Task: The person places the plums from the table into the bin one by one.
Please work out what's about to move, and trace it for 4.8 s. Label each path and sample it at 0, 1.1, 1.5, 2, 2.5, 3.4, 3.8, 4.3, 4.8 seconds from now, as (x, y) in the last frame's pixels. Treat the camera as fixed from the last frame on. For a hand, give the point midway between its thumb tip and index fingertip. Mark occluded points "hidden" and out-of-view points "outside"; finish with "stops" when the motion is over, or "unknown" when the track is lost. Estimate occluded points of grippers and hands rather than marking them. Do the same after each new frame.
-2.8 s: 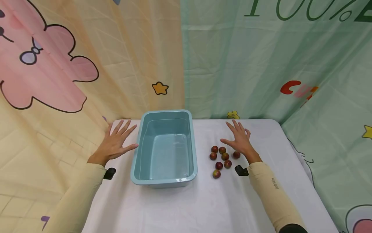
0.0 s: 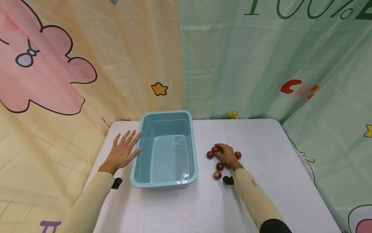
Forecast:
small red plum: (215, 150) (213, 145) (211, 141) (208, 139) (205, 136) (198, 129) (194, 128) (187, 129) (179, 131)
right hand: (214, 150) (212, 145) (210, 142) (207, 138) (203, 135) (196, 129) (191, 128) (184, 130) (176, 133)

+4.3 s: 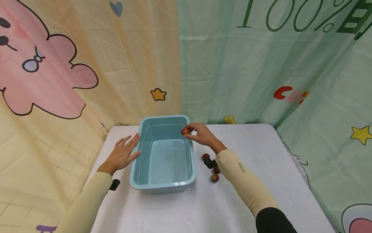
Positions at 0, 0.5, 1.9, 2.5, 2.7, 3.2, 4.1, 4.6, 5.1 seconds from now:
small red plum: (185, 132) (178, 134) (174, 176) hidden hidden hidden hidden hidden hidden
right hand: (183, 133) (175, 135) (174, 136) (180, 135) (183, 135) (187, 134) (193, 138) (198, 144) (201, 150)

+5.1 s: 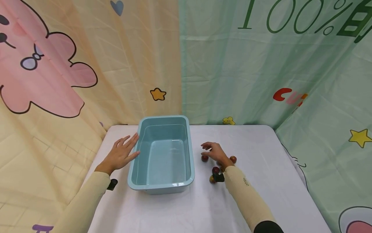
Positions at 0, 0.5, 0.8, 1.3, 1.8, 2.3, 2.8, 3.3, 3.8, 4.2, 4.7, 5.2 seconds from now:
small red plum: (205, 158) (205, 158) (205, 158) (204, 158) (204, 157) (204, 158) (203, 157) (202, 154) (199, 148) (198, 144) (195, 138) (192, 134)
right hand: (200, 150) (202, 155) (201, 156) (201, 159) (201, 159) (201, 159) (200, 159) (199, 155) (196, 149) (194, 144) (193, 137) (189, 134)

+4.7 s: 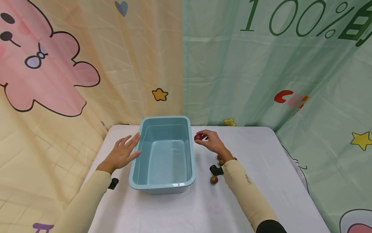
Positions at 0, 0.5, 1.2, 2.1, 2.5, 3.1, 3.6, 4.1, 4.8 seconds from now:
small red plum: (198, 138) (194, 134) (186, 133) (178, 136) (178, 166) stops
right hand: (194, 138) (190, 135) (182, 134) (173, 138) (174, 137) (181, 136) (189, 136) (200, 138) (212, 142)

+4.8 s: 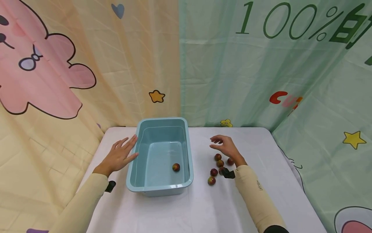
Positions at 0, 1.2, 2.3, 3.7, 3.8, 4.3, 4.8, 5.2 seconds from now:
small red plum: (230, 162) (230, 162) (231, 161) (227, 158) (227, 157) (223, 152) (217, 149) (213, 146)
right hand: (209, 143) (222, 152) (228, 161) (225, 158) (225, 157) (220, 152) (214, 149) (209, 146)

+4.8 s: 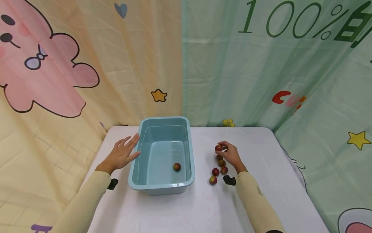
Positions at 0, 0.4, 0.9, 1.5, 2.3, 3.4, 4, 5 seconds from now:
small red plum: (219, 148) (214, 145) (208, 142) (198, 137) (181, 137) (170, 142) stops
right hand: (216, 148) (211, 145) (205, 142) (195, 137) (178, 138) (184, 136) (192, 135) (206, 138)

